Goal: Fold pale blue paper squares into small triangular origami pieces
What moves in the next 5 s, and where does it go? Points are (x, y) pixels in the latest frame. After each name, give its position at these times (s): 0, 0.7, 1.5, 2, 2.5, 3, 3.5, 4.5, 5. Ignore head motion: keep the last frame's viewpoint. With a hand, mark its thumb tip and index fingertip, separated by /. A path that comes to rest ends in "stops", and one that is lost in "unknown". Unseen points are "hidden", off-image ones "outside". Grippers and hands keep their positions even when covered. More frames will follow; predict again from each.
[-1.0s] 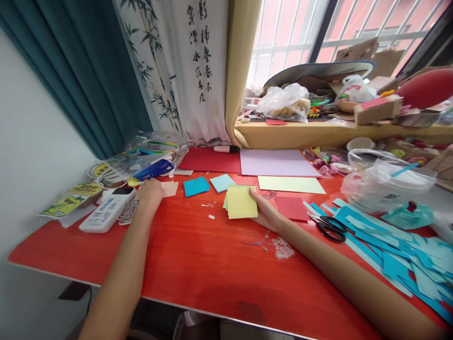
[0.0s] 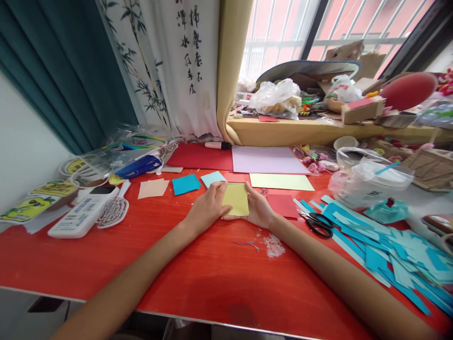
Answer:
yellow paper squares: (236, 199) (236, 198) (238, 195) (238, 199) (240, 199) (216, 175) (191, 162) stops
left hand: (229, 206)/(228, 183) (230, 205)/(225, 190) (231, 205)/(228, 195) (230, 204)/(226, 200) (231, 203)/(231, 190) (203, 177)/(202, 176) (193, 162)/(182, 154) (222, 193)/(221, 193) (225, 199)/(227, 198)
right hand: (244, 183)/(225, 186) (246, 183)/(226, 185) (247, 181)/(227, 185) (247, 182)/(227, 186) (246, 181)/(226, 185) (238, 190)/(228, 189) (240, 186)/(229, 186) (243, 183)/(229, 185) (243, 183)/(229, 186)

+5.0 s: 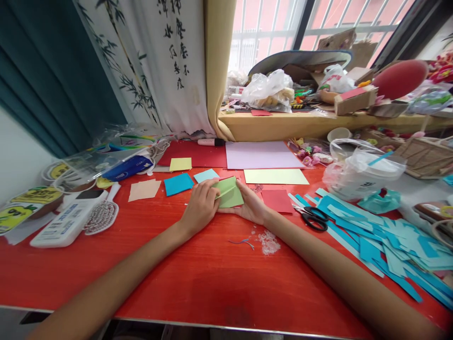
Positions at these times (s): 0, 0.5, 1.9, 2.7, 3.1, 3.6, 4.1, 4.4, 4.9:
light green paper squares: (229, 193) (230, 193) (230, 194) (230, 195) (231, 197) (229, 203) (186, 166) (207, 155) (210, 160)
red paper squares: hidden hidden hidden hidden (229, 183) (225, 188) (224, 193) (224, 193) (230, 191)
left hand: (218, 197)/(220, 197) (219, 200)/(225, 194) (219, 200)/(225, 194) (219, 201)/(227, 194) (220, 202)/(227, 197) (217, 202)/(228, 190) (180, 167)/(180, 161) (200, 153)/(198, 148) (222, 183)/(225, 178)
right hand: (235, 181)/(222, 184) (236, 181)/(221, 185) (234, 182)/(222, 185) (232, 185)/(221, 187) (232, 185)/(224, 189) (235, 180)/(219, 186) (229, 192)/(225, 192) (229, 192)/(223, 192) (229, 198)/(223, 191)

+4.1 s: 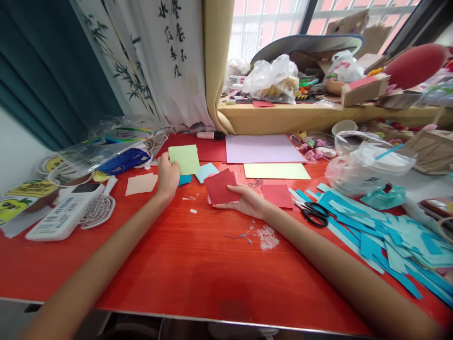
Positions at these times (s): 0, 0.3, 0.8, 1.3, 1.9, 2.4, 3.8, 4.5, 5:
light green paper squares: (184, 160) (206, 148) (208, 153) stops
red paper squares: (222, 187) (224, 186) (231, 184) (228, 188) (226, 188) (228, 186) (217, 183) (216, 186) (219, 186)
left hand: (178, 161)/(177, 154) (199, 146)/(196, 141) (221, 177)/(224, 172) (218, 190)/(224, 185) (220, 192)/(224, 181) (220, 194)/(225, 188) (213, 185)/(212, 178) (209, 188)/(211, 179) (215, 187)/(212, 178)
right hand: (228, 186)/(223, 186) (228, 186)/(221, 187) (227, 192)/(222, 185) (227, 198)/(221, 186) (227, 197)/(219, 186) (227, 196)/(220, 186) (236, 177)/(233, 174) (232, 185)/(229, 176) (231, 188)/(219, 183)

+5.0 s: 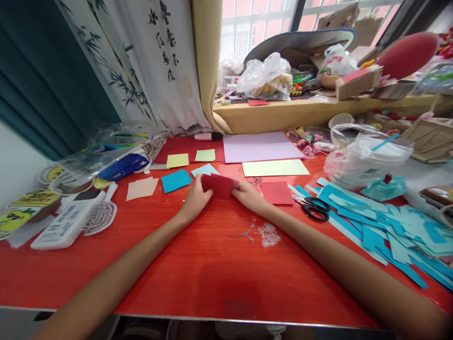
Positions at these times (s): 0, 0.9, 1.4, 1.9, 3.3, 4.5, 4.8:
red paper squares: (217, 186) (149, 164) (152, 165) (146, 160) (149, 165) stops
pink paper squares: (232, 183) (229, 179) (228, 180) (228, 181) (230, 181) (127, 216) (127, 216)
left hand: (214, 188)/(210, 179) (150, 166)/(149, 165) (148, 168)/(141, 162) (138, 154)/(137, 153) (206, 170)/(208, 170) (186, 182)/(186, 175) (184, 182)/(186, 180)
right hand: (229, 188)/(218, 184) (233, 184)/(231, 187) (232, 186)/(230, 188) (232, 185)/(231, 189) (227, 186)/(225, 184) (242, 194)/(236, 189) (240, 193)/(234, 192)

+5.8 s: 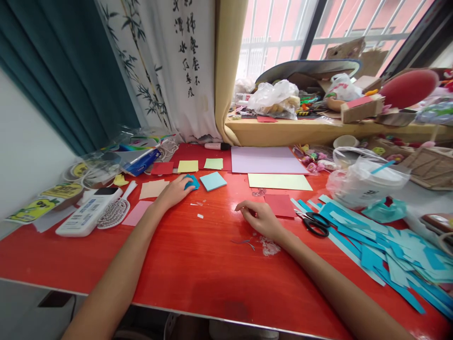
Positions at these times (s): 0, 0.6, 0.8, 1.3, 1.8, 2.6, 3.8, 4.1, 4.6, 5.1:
teal blue paper square: hidden hidden hidden hidden (231, 204) (240, 207) (244, 201) (260, 186) stops
teal blue paper square: (190, 182) (191, 183) (191, 184) (192, 184) (229, 206) (234, 208) (227, 208) (228, 218) (231, 235) (231, 235)
left hand: (193, 187)/(194, 183) (194, 187)/(194, 186) (194, 187)/(194, 186) (190, 184)/(193, 181) (224, 192)/(220, 201) (225, 198)/(225, 194) (224, 196)/(217, 204) (224, 203)/(210, 212) (225, 202)/(227, 196) (227, 207)/(225, 212)
right hand: (245, 211)/(237, 213) (245, 212)/(236, 213) (245, 212)/(236, 214) (246, 210)/(238, 212) (240, 204)/(239, 209) (245, 198)/(251, 207) (253, 193)/(260, 205) (272, 186)/(274, 197) stops

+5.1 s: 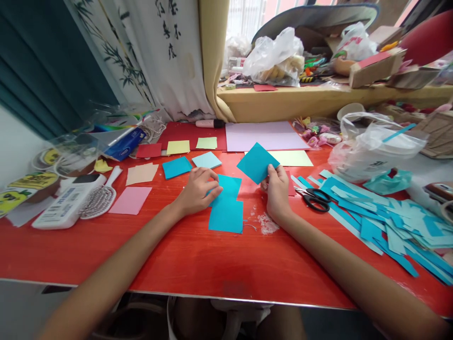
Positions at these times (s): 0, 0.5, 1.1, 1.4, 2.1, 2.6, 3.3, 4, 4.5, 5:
teal blue paper square: (258, 163) (239, 182) (220, 211) (221, 202) (223, 205) (220, 210) (241, 179) (231, 184) (232, 192) (229, 193)
teal blue paper square: (226, 216) (226, 216) (219, 215) (220, 204) (221, 208) (217, 216) (230, 185) (231, 184) (232, 192) (229, 193)
teal blue paper square: (226, 189) (218, 193) (228, 186) (221, 200) (222, 205) (218, 213) (229, 185) (231, 184) (232, 192) (229, 193)
left hand: (221, 187)/(219, 193) (211, 175)/(217, 181) (222, 191)/(225, 178) (219, 183)/(219, 181) (227, 195)/(229, 187) (228, 201)/(227, 200) (223, 183)/(222, 167) (226, 190)/(221, 166) (231, 195)/(230, 174) (213, 173)/(215, 179)
right hand: (270, 163)/(270, 173) (251, 172)/(259, 183) (215, 232)/(219, 187) (215, 223)/(222, 182) (216, 220)/(225, 177) (216, 220)/(223, 177) (240, 181)/(239, 182) (233, 190)/(245, 168) (236, 194)/(240, 172) (238, 190)/(233, 188)

